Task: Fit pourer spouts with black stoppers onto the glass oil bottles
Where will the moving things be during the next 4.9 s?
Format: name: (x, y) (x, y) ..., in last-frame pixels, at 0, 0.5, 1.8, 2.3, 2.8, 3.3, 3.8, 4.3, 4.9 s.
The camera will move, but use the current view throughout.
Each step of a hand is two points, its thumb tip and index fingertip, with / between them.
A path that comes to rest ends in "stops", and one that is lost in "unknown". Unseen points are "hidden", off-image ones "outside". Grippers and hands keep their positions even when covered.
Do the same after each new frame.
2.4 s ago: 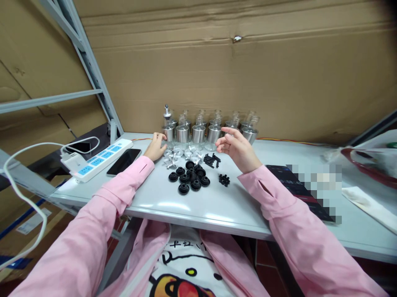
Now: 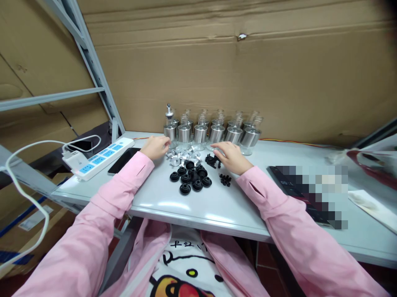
silver pourer spout: hidden (170, 155) (206, 170) stops
small black spout tip: hidden hidden hidden hidden hidden (219, 172) (210, 172) (210, 171) (209, 166)
left hand: (167, 146)/(170, 146) (168, 151)/(170, 152) (199, 169)/(202, 171) (199, 168)/(198, 169) stops
right hand: (214, 151)/(209, 148) (215, 151)/(209, 149) (208, 161)/(209, 165) (207, 161)/(211, 164) (209, 160)/(213, 166) (219, 174)/(220, 174) (209, 174)/(210, 175) (208, 172)/(210, 174) (208, 170)/(206, 170)

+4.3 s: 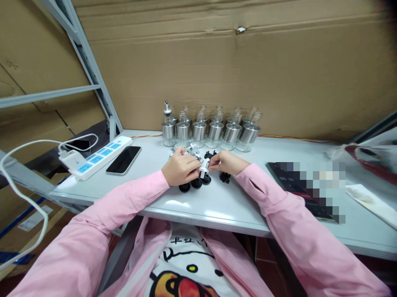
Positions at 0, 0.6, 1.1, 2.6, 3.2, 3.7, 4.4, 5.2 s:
silver pourer spout: (204, 167) (204, 168) (204, 167) (204, 166) (204, 167) (204, 168) (201, 163) (211, 150)
small black spout tip: (209, 168) (209, 163) (209, 160) (209, 157) (208, 159) (209, 160) (207, 155) (218, 143)
left hand: (198, 167)/(196, 169) (198, 167)/(196, 169) (198, 167)/(196, 169) (197, 166)/(196, 169) (197, 166)/(197, 168) (197, 168)/(197, 170) (196, 160)/(199, 161) (195, 178)/(194, 172)
right hand: (208, 170)/(209, 172) (207, 167)/(206, 168) (208, 165)/(212, 162) (210, 161)/(210, 157) (211, 158)/(200, 158) (211, 159)/(202, 161) (209, 157)/(201, 156) (215, 139)/(212, 145)

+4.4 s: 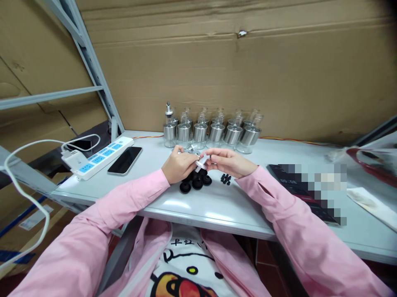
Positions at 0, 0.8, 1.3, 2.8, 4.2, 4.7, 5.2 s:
silver pourer spout: (202, 164) (212, 151) (206, 157) (218, 147) (214, 154) (216, 152) (212, 149)
small black spout tip: (208, 157) (218, 144) hidden hidden (220, 144) stops
round black stopper: hidden (191, 173) (193, 160) (204, 154) (202, 161) stops
left hand: (197, 161)/(200, 162) (196, 179)/(194, 173) (196, 161)/(192, 160) (197, 160)/(200, 158) (196, 159)/(199, 156) (199, 163)/(198, 162) (197, 162)/(197, 161)
right hand: (210, 158)/(202, 157) (216, 140)/(213, 147) (211, 147)/(207, 152) (222, 135)/(218, 143) (219, 142)/(212, 148) (222, 140)/(213, 146) (220, 141)/(215, 142)

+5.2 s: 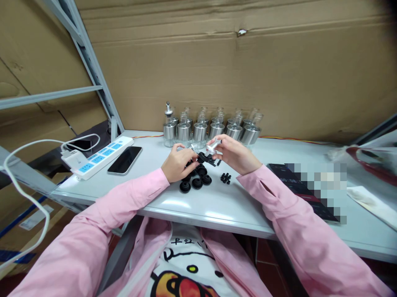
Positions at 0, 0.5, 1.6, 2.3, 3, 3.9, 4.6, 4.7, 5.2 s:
silver pourer spout: (212, 148) (209, 151) (199, 152) (198, 153) (199, 154) (202, 151) (199, 156) (199, 156) (197, 159)
small black spout tip: (219, 141) (217, 144) (203, 141) (201, 142) (200, 145) (203, 144) hidden hidden hidden
round black stopper: (201, 158) (201, 157) (196, 158) (198, 158) (198, 160) (201, 157) (199, 161) (199, 162) (198, 166)
left hand: (197, 162)/(197, 160) (198, 162)/(196, 161) (195, 164)/(198, 150) (195, 165)/(197, 153) (198, 166)/(196, 158) (200, 164)/(199, 154) (196, 167)/(192, 167) (196, 167)/(191, 168) (195, 171)/(187, 171)
right hand: (220, 140)/(215, 141) (218, 144)/(212, 144) (202, 164)/(202, 153) (202, 165)/(201, 157) (203, 166)/(202, 160) (206, 162)/(207, 159) (203, 168)/(197, 158) (203, 169)/(198, 160) (201, 173)/(201, 167)

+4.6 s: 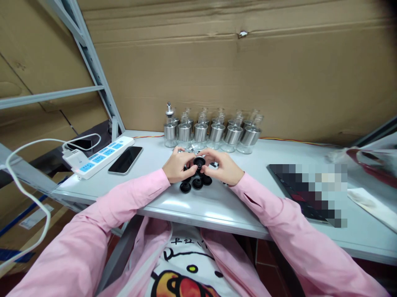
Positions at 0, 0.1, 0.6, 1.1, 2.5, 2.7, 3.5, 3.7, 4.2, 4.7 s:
black spout flip cap: hidden hidden hidden hidden hidden hidden (213, 161) (212, 163) (212, 163) (209, 147)
left hand: (197, 167)/(193, 168) (196, 168)/(192, 168) (195, 171)/(188, 171) (196, 162)/(196, 157) (198, 168)/(207, 166) (201, 169)/(209, 163) stops
right hand: (203, 169)/(198, 159) (203, 169)/(198, 160) (202, 174)/(202, 167) (204, 164)/(201, 158) (203, 156)/(206, 162) (205, 153)/(206, 161) (216, 162)/(215, 164) (215, 164)/(215, 165) (215, 166)/(214, 166) (208, 151)/(213, 152)

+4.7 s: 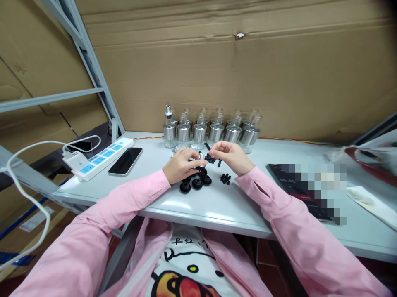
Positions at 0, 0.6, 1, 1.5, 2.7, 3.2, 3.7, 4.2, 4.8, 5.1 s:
silver pourer spout: (202, 158) (201, 157) (202, 157) (204, 156) (203, 159) (203, 163) (203, 160) (203, 163) (200, 166) (200, 166)
black spout flip cap: (208, 148) (204, 152) (204, 152) (207, 152) (208, 155) (208, 154) (208, 150) (206, 152) (203, 155) (202, 156)
left hand: (199, 168)/(206, 163) (200, 168)/(205, 163) (200, 168)/(203, 162) (200, 167)/(204, 162) (201, 171)/(205, 166) (200, 173)/(202, 165) (200, 169)/(203, 161) (201, 173)/(204, 151) (205, 180)/(204, 151) (206, 179)/(203, 153)
right hand: (207, 152)/(212, 152) (205, 158)/(210, 159) (205, 161)/(210, 160) (207, 161)/(212, 160) (208, 164)/(213, 162) (211, 159)/(202, 159) (205, 157)/(203, 157) (207, 160)/(203, 162) (201, 163)/(205, 168) (201, 163)/(202, 167)

